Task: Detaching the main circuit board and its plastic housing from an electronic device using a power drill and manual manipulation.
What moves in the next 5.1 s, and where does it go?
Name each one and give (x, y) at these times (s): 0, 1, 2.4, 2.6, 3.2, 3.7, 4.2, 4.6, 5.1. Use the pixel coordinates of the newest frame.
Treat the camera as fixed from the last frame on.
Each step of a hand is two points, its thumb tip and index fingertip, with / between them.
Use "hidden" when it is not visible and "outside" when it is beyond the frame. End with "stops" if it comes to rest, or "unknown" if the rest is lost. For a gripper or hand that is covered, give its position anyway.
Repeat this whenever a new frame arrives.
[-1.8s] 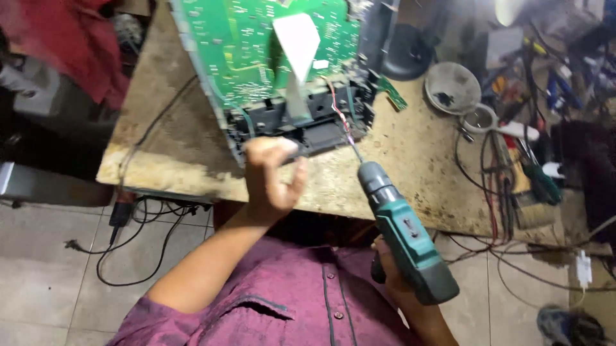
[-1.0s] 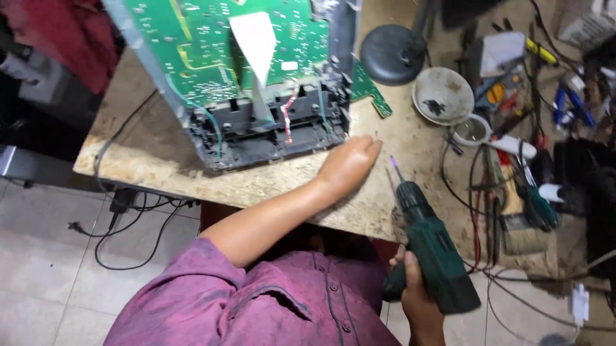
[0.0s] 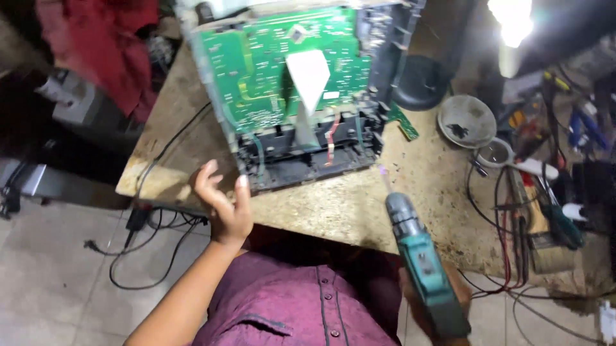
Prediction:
teal cordless drill: (424, 267) (432, 219) (432, 219) (432, 219) (431, 221) (482, 244) (296, 221) (300, 208) (290, 208)
plastic housing with main circuit board: (298, 88) (288, 88) (285, 89) (285, 88) (290, 89) (304, 91) (292, 95) stops
small green circuit board: (400, 120) (405, 109) (404, 89) (387, 102) (395, 123) stops
left hand: (238, 179)/(209, 164) (248, 188)/(226, 171) (246, 187)/(231, 175) (246, 187)/(231, 174) (244, 184)/(225, 169) (256, 148)/(210, 126) (258, 136)/(220, 108) (250, 128)/(222, 107) (248, 127)/(221, 111)
right hand: (402, 270)/(419, 267) (408, 142)/(415, 125) (409, 118)/(412, 108) (394, 123)/(395, 115) (435, 258)/(454, 204) (447, 269)/(475, 254) (296, 244)/(303, 207) (310, 227)/(312, 198) (291, 231)/(294, 198)

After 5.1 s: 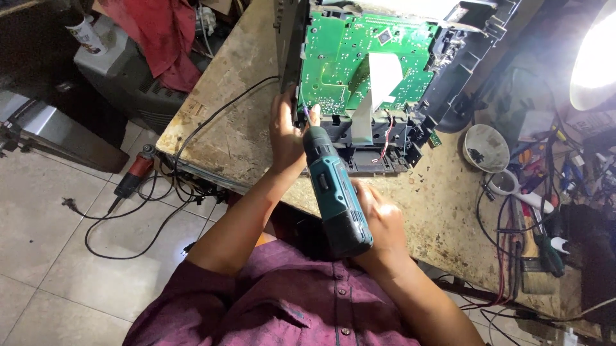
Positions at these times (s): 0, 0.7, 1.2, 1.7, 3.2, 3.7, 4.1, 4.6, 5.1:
teal cordless drill: (336, 192) (335, 195) (363, 230) (465, 280) (427, 211) (369, 160) (366, 162) (362, 163) (367, 154)
plastic housing with main circuit board: (370, 85) (371, 82) (375, 85) (375, 85) (375, 85) (380, 74) stops
left hand: (316, 108)/(296, 87) (318, 110)/(296, 87) (322, 138)/(284, 116) (409, 195)/(429, 181) (341, 110)/(303, 79) (346, 69)/(305, 31) (344, 68)/(306, 29) (341, 64)/(306, 27) (340, 62)/(304, 31)
right hand: (338, 213)/(347, 182) (339, 219)/(348, 185) (347, 247)/(364, 221) (442, 280)/(436, 286) (411, 222)/(427, 223) (355, 178)/(373, 151) (353, 182)/(375, 152) (351, 182)/(372, 151) (354, 174)/(370, 164)

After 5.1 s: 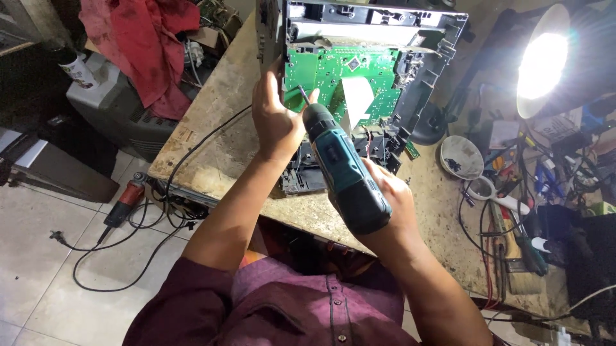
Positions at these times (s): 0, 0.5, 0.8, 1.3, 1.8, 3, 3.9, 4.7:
teal cordless drill: (345, 169) (343, 173) (346, 175) (349, 169) (333, 161) (326, 156) (436, 274) (473, 296)
plastic housing with main circuit board: (351, 97) (355, 95) (355, 96) (354, 96) (360, 93) (366, 93) (341, 102) (341, 102)
left hand: (316, 89)/(281, 63) (307, 97)/(286, 78) (304, 91)/(303, 81) (307, 84)/(297, 84) (308, 81)/(299, 81) (304, 83)/(301, 77) (345, 167)/(347, 163) (413, 201)/(411, 202)
right hand: (333, 188)/(347, 178) (332, 189)/(347, 169) (335, 190)/(349, 173) (330, 187)/(348, 164) (320, 175)/(335, 161) (317, 174)/(338, 169) (407, 276)/(408, 279) (441, 305)/(441, 298)

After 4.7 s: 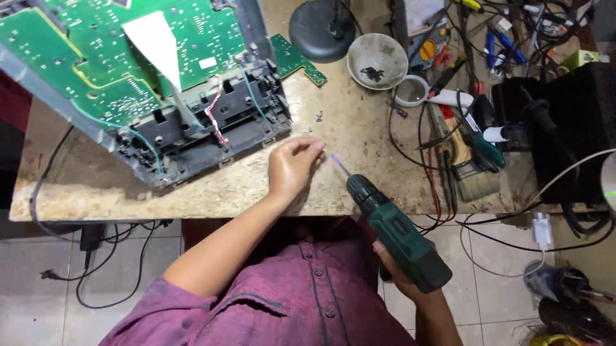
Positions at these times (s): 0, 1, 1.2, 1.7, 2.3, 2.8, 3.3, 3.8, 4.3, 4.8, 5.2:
teal cordless drill: (399, 235) (351, 210) stops
left hand: (323, 145)/(323, 146) (73, 146)/(5, 136) outside (21, 22)/(13, 17) outside (39, 1)/outside outside outside outside outside outside/(0, 6)
right hand: (377, 248)/(378, 240) (283, 195)/(282, 169) (168, 148)/(153, 121) (145, 103)/(152, 89) (146, 95)/(152, 95) (147, 93)/(152, 100) (150, 95)/(152, 102) (151, 92)/(153, 99) (144, 89)/(149, 101) (146, 90)/(150, 100) (150, 90)/(154, 98)

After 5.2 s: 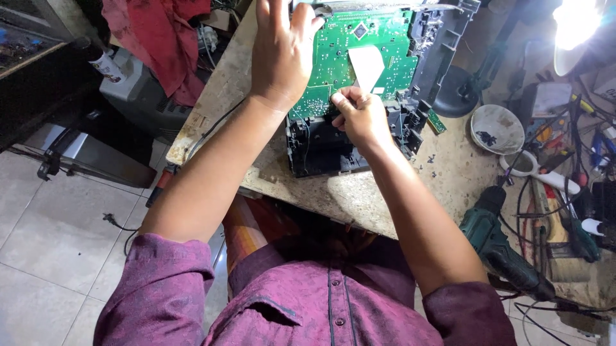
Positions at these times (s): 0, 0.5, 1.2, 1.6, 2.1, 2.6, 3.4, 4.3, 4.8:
left hand: (318, 12)/(305, 16) (316, 14)/(305, 19) (317, 14)/(303, 20) (316, 11)/(303, 19) (318, 13)/(305, 22) (318, 13)/(304, 24) (319, 13)/(301, 22) (306, 16)/outside (286, 59)/(247, 31)
right hand: (333, 95)/(333, 103) (334, 96)/(332, 102) (333, 97)/(332, 101) (334, 99)/(335, 102) (335, 100)/(334, 99) (334, 100)/(334, 101) (334, 97)/(335, 105) (333, 101)/(332, 102) (326, 105)/(335, 81)

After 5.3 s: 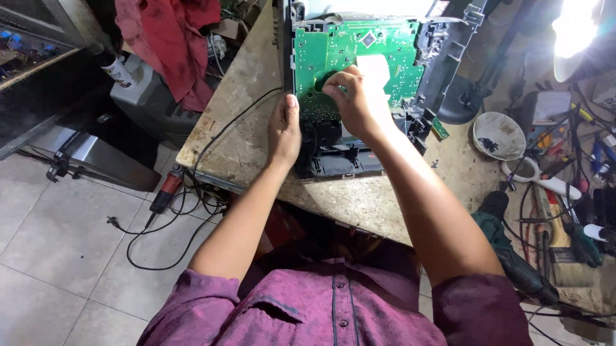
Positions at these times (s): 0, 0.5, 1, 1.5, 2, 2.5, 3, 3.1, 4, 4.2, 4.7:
plastic housing with main circuit board: (364, 85) (365, 84) (366, 86) (365, 87) (366, 86) (367, 85) (368, 86) (367, 87) (391, 90) (394, 96) (395, 97)
left hand: (291, 99)/(298, 102) (282, 95)/(288, 105) (304, 114)/(308, 110) (291, 107)/(294, 103) (297, 119)/(302, 116) (302, 114)/(302, 110) (301, 116)/(305, 107) (299, 119)/(301, 110) (311, 166)/(305, 139) (316, 177)/(305, 149) (319, 182)/(306, 153)
right hand: (323, 90)/(325, 90) (323, 91)/(322, 92) (326, 91)/(323, 90) (322, 98)/(317, 96) (324, 94)/(318, 95) (318, 96)/(314, 96) (319, 97)/(314, 96) (320, 98)/(313, 98) (356, 150)/(359, 132) (359, 168)/(367, 149) (351, 158)/(354, 145)

